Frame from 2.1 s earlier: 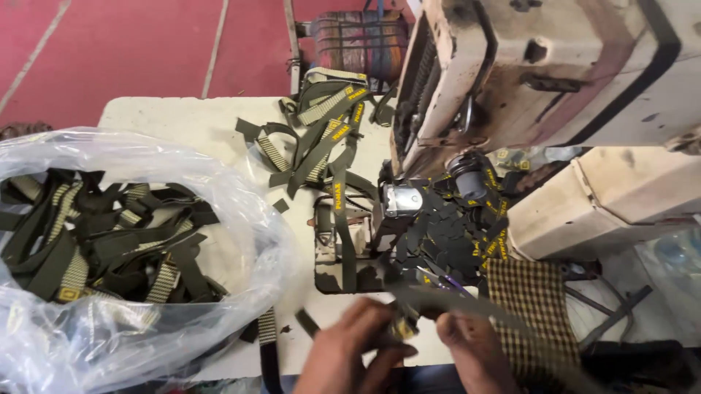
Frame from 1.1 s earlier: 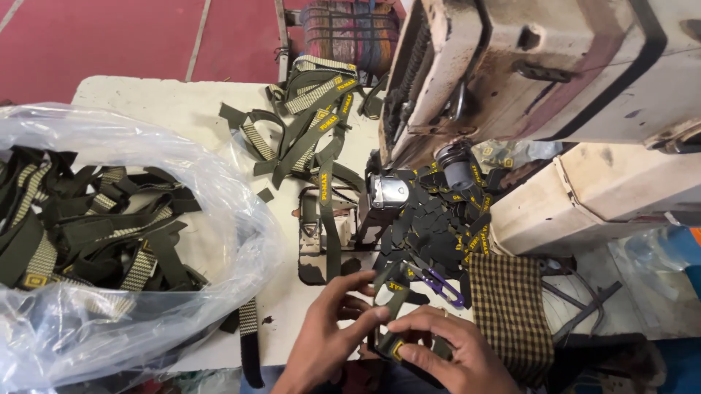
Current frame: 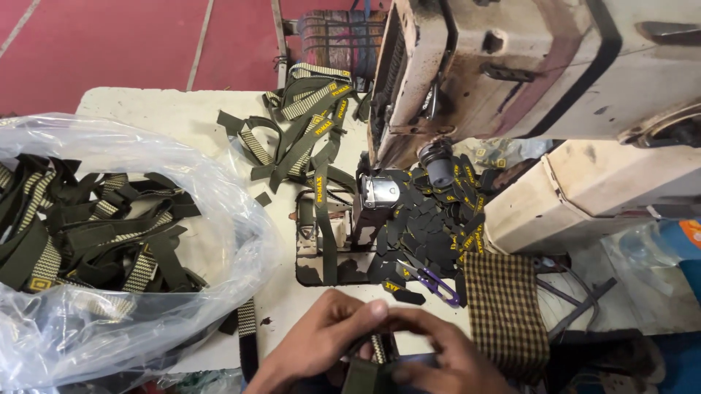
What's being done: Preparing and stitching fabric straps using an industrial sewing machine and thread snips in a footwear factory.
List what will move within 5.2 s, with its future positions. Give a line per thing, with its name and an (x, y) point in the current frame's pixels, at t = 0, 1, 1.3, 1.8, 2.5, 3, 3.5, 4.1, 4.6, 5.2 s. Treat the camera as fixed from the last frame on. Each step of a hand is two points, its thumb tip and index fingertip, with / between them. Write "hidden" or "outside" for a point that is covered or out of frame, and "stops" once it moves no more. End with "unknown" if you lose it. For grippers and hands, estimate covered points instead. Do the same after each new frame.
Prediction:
olive sandal strap with checkered band: (372, 356) (368, 316) (370, 315) (369, 317) (366, 323) (355, 316) (369, 317) (373, 318) (341, 322) (335, 311)
left hand: (377, 304)/(367, 354) (367, 348)/(372, 328) (367, 353)/(369, 312) (348, 338)/(361, 325) (352, 341)/(370, 330) (371, 369)/(374, 337) (368, 359)/(379, 334) (367, 364)/(373, 333) (374, 357)/(360, 327) (347, 337)/(350, 298)
right hand: (402, 369)/(384, 313) (401, 338)/(391, 313) (401, 341)/(394, 303) (401, 333)/(387, 312) (398, 346)/(382, 329) (392, 346)/(380, 338) (399, 337)/(386, 329) (401, 330)/(386, 318) (398, 342)/(394, 300) (391, 339)/(388, 323)

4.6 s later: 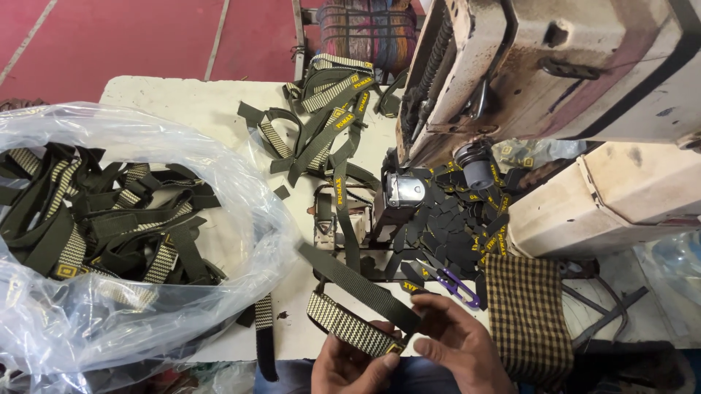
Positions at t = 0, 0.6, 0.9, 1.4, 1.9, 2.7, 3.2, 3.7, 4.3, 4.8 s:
olive sandal strap with checkered band: (359, 323) (353, 312) (319, 294) (317, 291) (325, 282) (345, 337) (325, 334) (322, 331) (337, 326) (348, 316)
yellow-lettered PU-MAX label: hidden hidden hidden hidden (471, 203) (390, 259) (385, 254) (388, 255) stops
left hand: (393, 361)/(378, 329) (366, 339)/(369, 299) (335, 323)/(331, 283) (337, 320)/(335, 285) (340, 328)/(345, 293) (344, 344)/(354, 325) (327, 343)/(340, 319) (320, 345)/(334, 315) (327, 367)/(341, 334) (348, 359)/(346, 349)
right hand: (418, 347)/(414, 303) (410, 343)/(406, 327) (441, 288)/(437, 276) (496, 206)/(500, 201) (474, 209)/(483, 208) (389, 267)/(397, 264) (386, 262)/(395, 258) (386, 262)/(395, 259) (383, 265)/(393, 264) (386, 268)/(396, 266)

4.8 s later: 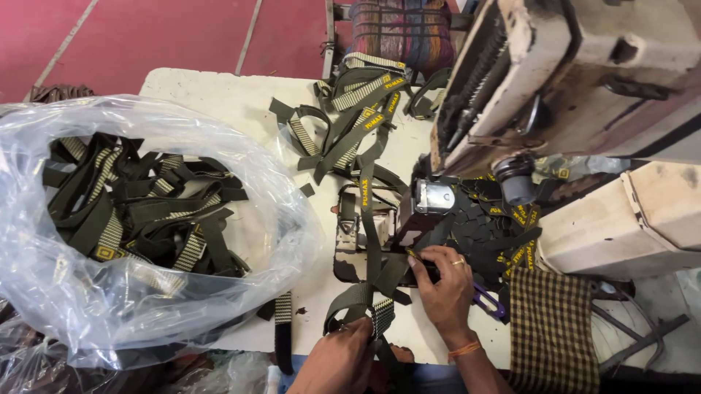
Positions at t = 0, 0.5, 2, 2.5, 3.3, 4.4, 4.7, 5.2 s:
yellow-lettered PU-MAX label: (414, 254) (414, 255) (422, 320) (428, 312) (421, 312) (404, 328) (403, 337) (397, 318)
left hand: (370, 351)/(367, 342) (384, 349)/(394, 321) (366, 310)/(391, 301) (375, 315)/(381, 300) (383, 317)/(389, 307) (388, 325)/(394, 313) (391, 329)/(396, 318) (387, 321)/(387, 307)
right hand: (411, 263)/(421, 261) (411, 263)/(421, 261) (424, 336)/(418, 328) (435, 333)/(425, 318) (438, 321)/(422, 307) (412, 318)/(404, 304) (404, 320)/(394, 311) (417, 330)/(406, 312)

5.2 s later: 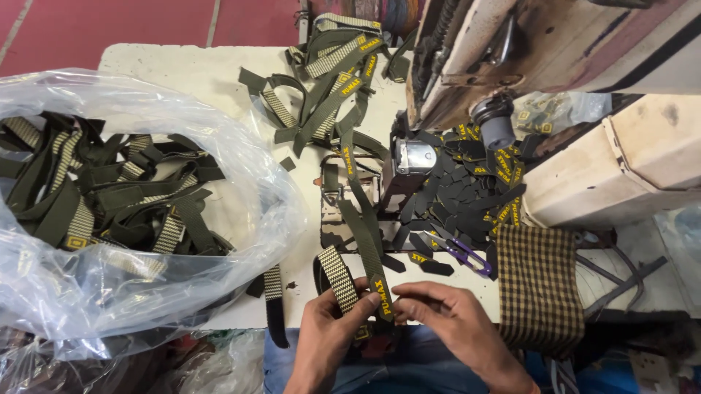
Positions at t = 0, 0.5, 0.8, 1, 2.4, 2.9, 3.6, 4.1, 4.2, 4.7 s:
olive sandal strap with checkered band: (350, 282) (350, 284) (348, 281) (349, 283) (367, 175) (366, 169) (368, 166) (377, 182) (377, 182) (389, 188)
yellow-lettered PU-MAX label: (383, 299) (381, 297) (379, 296) (378, 297) (400, 185) (395, 181) (387, 142) (377, 150) (378, 149) hidden
left hand: (373, 302)/(373, 288) (372, 298)/(373, 287) (371, 299)/(368, 288) (370, 299)/(367, 291) (397, 184)/(385, 174) (393, 182)/(384, 172) (382, 158)/(377, 153) (373, 159)/(376, 182) (357, 171)/(369, 204) (387, 140)/(400, 138)
right hand: (404, 309)/(392, 292) (396, 312)/(386, 304) (393, 313)/(382, 304) (390, 313)/(380, 305) (407, 204)/(407, 193) (399, 204)/(406, 186) (412, 198)/(411, 172) (432, 182)/(423, 164) (432, 180)/(423, 164) (442, 173)/(435, 156)

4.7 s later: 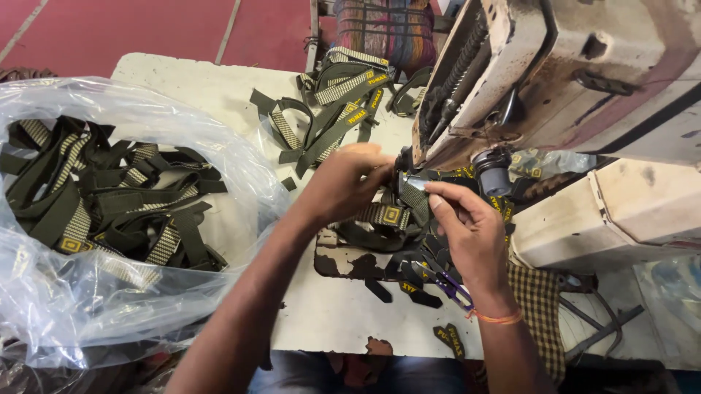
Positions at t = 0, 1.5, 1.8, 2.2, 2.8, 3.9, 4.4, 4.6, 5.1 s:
olive sandal strap with checkered band: (386, 213) (411, 219) (411, 219) (411, 219) (411, 219) (414, 206) (416, 197) (405, 200) (406, 193)
olive sandal strap with yellow label: (353, 234) (361, 195) (347, 215) (348, 228) (344, 38) (329, 72) stops
purple thread snips: (451, 287) (451, 287) (454, 277) (426, 292) (432, 263) (441, 272) stops
yellow-lettered PU-MAX label: hidden (385, 199) (385, 199) (385, 199) (385, 199) hidden hidden hidden (382, 171)
left hand: (387, 168)/(399, 167) (372, 230)/(380, 206) (343, 203)/(342, 198) (338, 219)/(339, 206) (292, 93)/(286, 83) (392, 198)/(392, 175) (386, 177)/(400, 164) (386, 181)/(396, 165) (376, 159)/(381, 150)
right hand: (437, 203)/(431, 186) (472, 274)/(476, 261) (451, 283)/(458, 275) (407, 289)/(408, 254) (412, 255)/(431, 231) (425, 277)/(440, 263) (428, 281)/(438, 262) (422, 277)/(440, 264) (422, 276)/(437, 265)

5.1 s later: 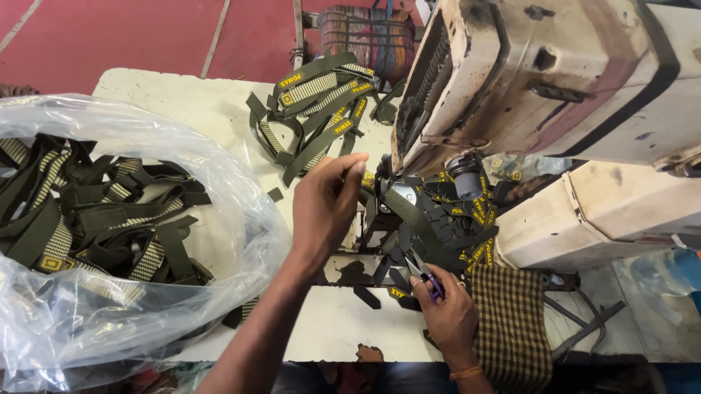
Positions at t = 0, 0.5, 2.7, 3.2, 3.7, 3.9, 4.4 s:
olive sandal strap with checkered band: (392, 199) (386, 194) (378, 203) (366, 198) (347, 201) (339, 224) (339, 224)
purple thread snips: (429, 281) (429, 278) (443, 287) stops
yellow-lettered PU-MAX label: (368, 178) hidden hidden hidden (357, 203) (362, 227) (362, 227)
left hand: (362, 166)/(367, 157) (370, 199)/(376, 194) (382, 220)/(378, 210) (368, 194)/(367, 203) (347, 210)/(337, 183) (294, 248)/(291, 231) (173, 243)/(156, 250)

